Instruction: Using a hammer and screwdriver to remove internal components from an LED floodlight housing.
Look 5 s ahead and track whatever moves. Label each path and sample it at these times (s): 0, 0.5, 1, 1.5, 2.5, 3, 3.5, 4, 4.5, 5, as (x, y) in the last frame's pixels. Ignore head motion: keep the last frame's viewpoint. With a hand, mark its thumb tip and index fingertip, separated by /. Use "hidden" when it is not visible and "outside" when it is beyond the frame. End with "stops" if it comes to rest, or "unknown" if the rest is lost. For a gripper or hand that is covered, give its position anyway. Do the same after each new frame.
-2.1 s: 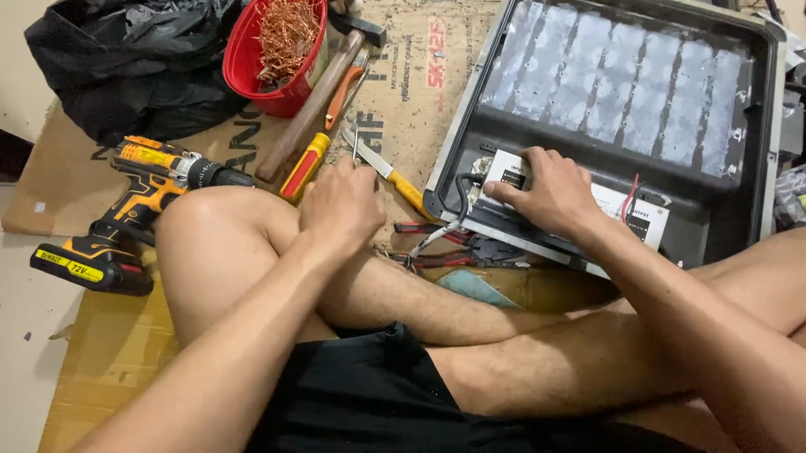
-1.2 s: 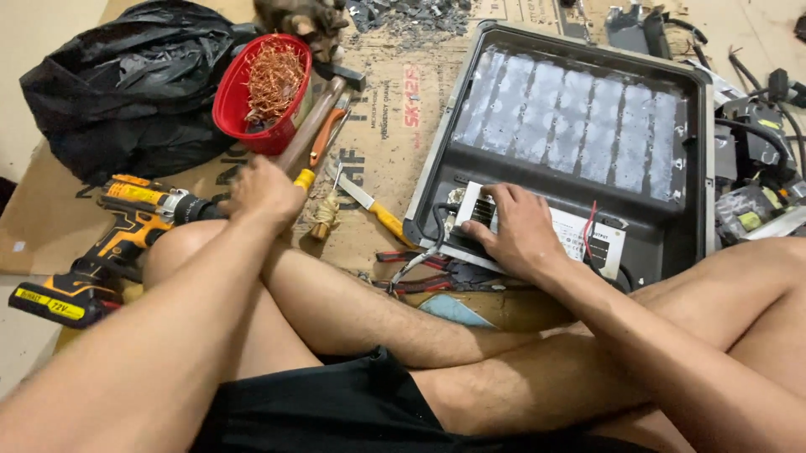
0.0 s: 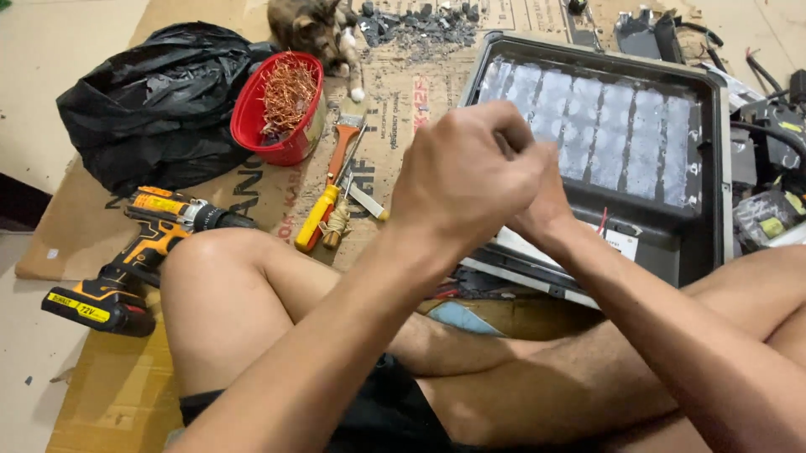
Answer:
wooden-handled hammer: (506, 146) (580, 102) (557, 126) (554, 168) (564, 115) (581, 81) (553, 174) (503, 194) (460, 192) (525, 158)
LED floodlight housing: (592, 170) (592, 170) (592, 170) (592, 170) (568, 163) (581, 161) (592, 160) (592, 160) (592, 160) (598, 167)
left hand: (536, 152)/(532, 161) (621, 81)/(602, 142) (610, 79)/(586, 153) (443, 202)/(417, 212) (437, 193)/(427, 208) (447, 189)/(438, 208) (455, 178)/(426, 191) (521, 168)/(497, 176) (492, 231)/(463, 226) (489, 224)/(476, 238)
right hand: (476, 198)/(494, 185) (486, 130)/(506, 137) (508, 107)/(524, 142) (530, 108)/(528, 144) (570, 63)/(563, 96) (570, 41)/(601, 48) (525, 142)/(536, 168) (473, 189)/(536, 149) (522, 208)/(552, 176) (514, 236)/(545, 208)

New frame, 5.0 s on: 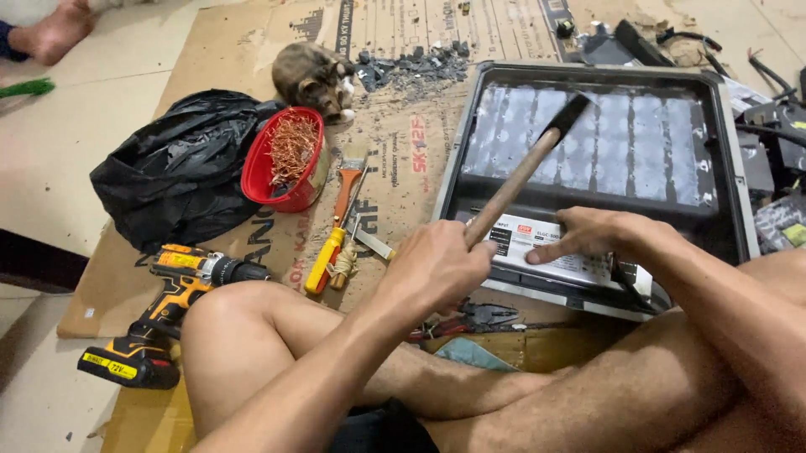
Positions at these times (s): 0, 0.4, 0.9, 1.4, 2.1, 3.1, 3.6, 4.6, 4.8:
wooden-handled hammer: (508, 191) (507, 111) (447, 230) (396, 218) (382, 261) (370, 243) (385, 236) (391, 249) (391, 249)
LED floodlight housing: (594, 186) (594, 191) (580, 198) (568, 200) (568, 200) (568, 200) (568, 205) (535, 163) (554, 160)
left hand: (482, 256)/(473, 270) (498, 167)/(485, 205) (445, 243)/(427, 265) (413, 219)/(398, 248) (396, 243)/(389, 270) (399, 252)/(390, 275) (422, 223)/(382, 207) (523, 242)/(514, 247) (577, 257)/(575, 267)
right hand: (517, 262)/(550, 229) (510, 281)/(544, 250) (518, 296)/(550, 259) (506, 298)/(538, 265) (470, 308)/(501, 250) (480, 307)/(469, 345) (526, 289)/(540, 312) (625, 210)/(652, 209) (691, 203)/(695, 188)

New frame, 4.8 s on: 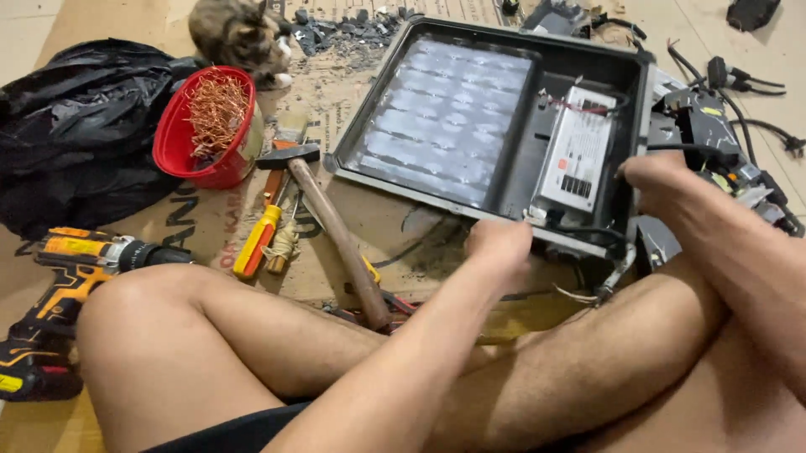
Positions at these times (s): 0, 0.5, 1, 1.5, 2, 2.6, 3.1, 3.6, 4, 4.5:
wooden-handled hammer: (334, 229) (334, 229) (334, 229) (334, 229) (334, 229) (334, 229) (334, 229) (334, 229) (304, 207) (184, 176)
LED floodlight housing: (497, 136) (498, 131) (500, 127) (459, 161) (439, 153) (456, 154) (454, 152) (469, 146) stops
left hand: (519, 231)/(516, 241) (395, 203)/(404, 176) (414, 177)/(416, 172) (428, 267)/(431, 266) (411, 308)/(392, 322) (393, 305)/(387, 297) (382, 305)/(377, 307) (373, 309)/(379, 312) (390, 330)/(385, 303) (144, 165)/(126, 173)
right hand: (617, 178)/(621, 165) (530, 168)/(568, 171) (632, 183)/(647, 204) (606, 164)/(619, 166) (515, 179)/(570, 156) (510, 207)/(563, 155) (503, 198)/(553, 147) (453, 205)/(432, 210) (342, 245)/(356, 233) (359, 248)/(372, 236)

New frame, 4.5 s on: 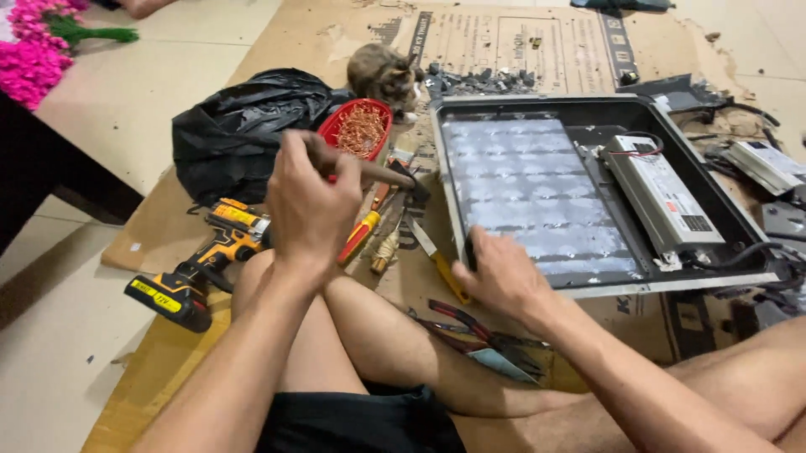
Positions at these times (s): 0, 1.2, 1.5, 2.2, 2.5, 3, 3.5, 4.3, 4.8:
wooden-handled hammer: (365, 170) (766, 156) (797, 145) (747, 113) outside (753, 25) (667, 4) outside hidden
LED floodlight housing: (586, 191) (553, 209) (548, 211) (532, 190) (524, 200) (492, 194) (455, 185) (442, 184) (448, 194)
left hand: (340, 157)/(326, 161) outside outside outside outside outside/(803, 12) outside outside outside
right hand: (458, 265)/(471, 257) (561, 299)/(640, 275) (568, 303)/(641, 272) (640, 257)/(660, 249) (677, 260)/(674, 280) (654, 238)/(664, 251) (616, 203)/(622, 217) (597, 188)/(608, 198) (596, 192)/(598, 207)

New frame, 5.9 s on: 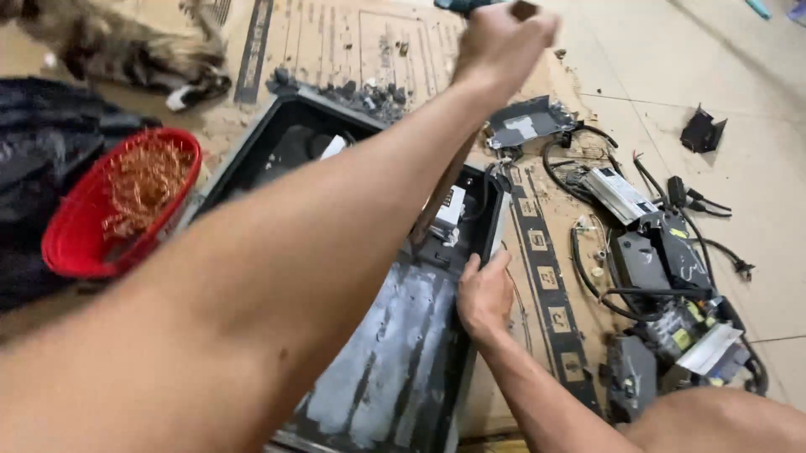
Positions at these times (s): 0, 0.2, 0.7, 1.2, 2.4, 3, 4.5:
wooden-handled hammer: (460, 151) (565, 44) (473, 168) hidden hidden (469, 187) (467, 144)
LED floodlight housing: (334, 271) (322, 275) (302, 270) (339, 265) (311, 273) (308, 271) (340, 277)
left hand: (550, 35)/(543, 49) (592, 62)/(579, 78) (564, 39)/(559, 47) (578, 24)/(556, 49) (569, 40)/(563, 44) (578, 39)/(563, 50) (510, 90)/(495, 73)
right hand: (480, 255)/(488, 268) (481, 257)/(493, 263) (480, 255)/(499, 248) (482, 263)/(493, 266) (470, 257)/(485, 260) (474, 253)/(482, 261) (454, 340)/(456, 350)

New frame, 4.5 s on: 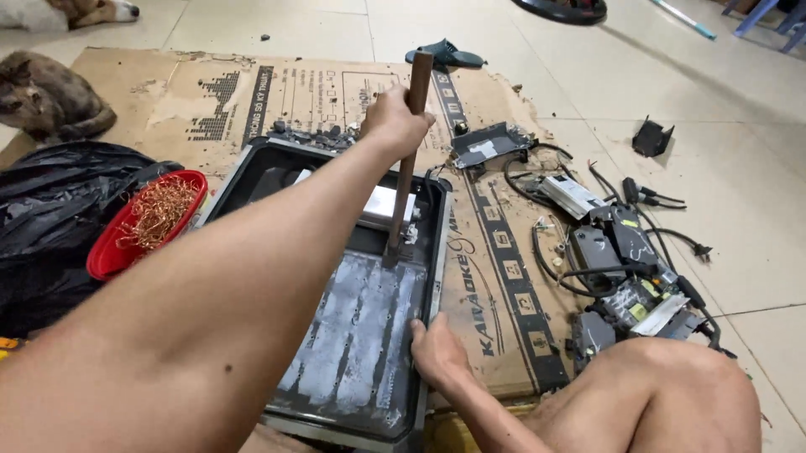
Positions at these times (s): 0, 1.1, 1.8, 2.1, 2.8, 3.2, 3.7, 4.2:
wooden-handled hammer: (408, 161) (343, 295) (310, 312) (318, 302) (342, 277) (308, 269) (329, 288) (338, 285)
LED floodlight housing: (321, 277) (297, 297) (302, 290) (300, 286) (296, 277) (306, 262) (332, 271) (335, 271)
left hand: (431, 118)/(421, 108) (390, 355)/(402, 342) (345, 348)/(332, 346) (332, 331)/(334, 323) (342, 307)/(344, 302) (317, 280)/(319, 277) (344, 325)/(336, 309) (353, 342)/(337, 320)
right hand: (416, 319)/(421, 331) (427, 394)/(428, 403) (410, 372)/(437, 367) (400, 382)/(426, 380) (431, 346)/(442, 349) (457, 318)/(467, 330) (460, 345)/(476, 352) (461, 349)/(481, 353)

